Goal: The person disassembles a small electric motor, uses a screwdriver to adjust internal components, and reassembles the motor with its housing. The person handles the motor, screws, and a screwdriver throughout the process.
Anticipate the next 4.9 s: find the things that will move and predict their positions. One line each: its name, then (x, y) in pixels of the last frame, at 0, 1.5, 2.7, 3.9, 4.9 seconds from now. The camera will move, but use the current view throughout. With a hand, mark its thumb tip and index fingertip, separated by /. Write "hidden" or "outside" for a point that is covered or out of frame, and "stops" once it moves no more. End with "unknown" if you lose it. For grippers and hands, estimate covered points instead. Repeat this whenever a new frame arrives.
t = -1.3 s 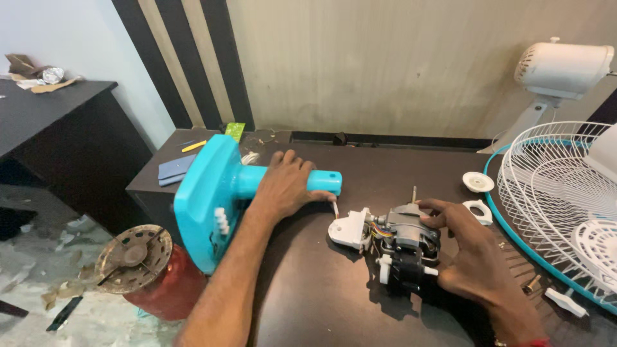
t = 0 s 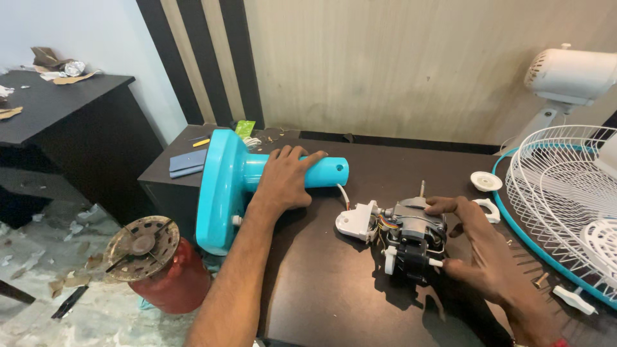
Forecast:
turquoise fan base with column and cord: (244, 179) (246, 135) (289, 136) (282, 144) (254, 167)
fan motor with white bracket: (407, 237) (424, 227) (403, 230) (415, 228) (426, 226)
left hand: (302, 196)/(323, 154) (325, 159)/(353, 141) (335, 162)/(353, 142) (330, 194)/(345, 158) (310, 187)/(319, 162)
right hand: (436, 256)/(435, 210) (425, 256)/(435, 195) (378, 193)/(373, 161) (382, 243)/(409, 198) (392, 226)/(403, 185)

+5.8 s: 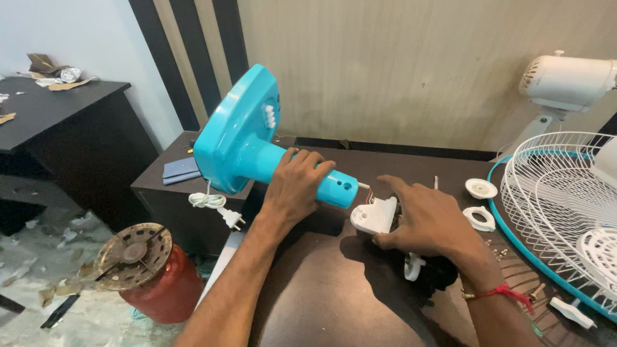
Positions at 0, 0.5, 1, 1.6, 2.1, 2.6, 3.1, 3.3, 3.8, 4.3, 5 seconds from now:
right hand: (380, 243)/(382, 189) (384, 252)/(376, 194) (384, 243)/(376, 189) (381, 232)/(383, 171) (376, 234)/(380, 185) (377, 239)/(370, 193) (382, 245)/(375, 201) (380, 240)/(376, 197) (374, 237)/(386, 196) (379, 230)/(381, 190) (372, 225)/(379, 187)

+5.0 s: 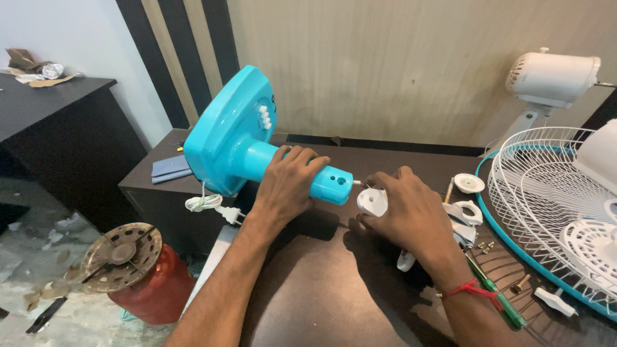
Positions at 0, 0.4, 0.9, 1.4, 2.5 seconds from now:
right hand: (362, 222)/(369, 184) (360, 217)/(378, 190) (358, 213)/(366, 186) (357, 215)/(368, 186) (362, 206)/(364, 184)

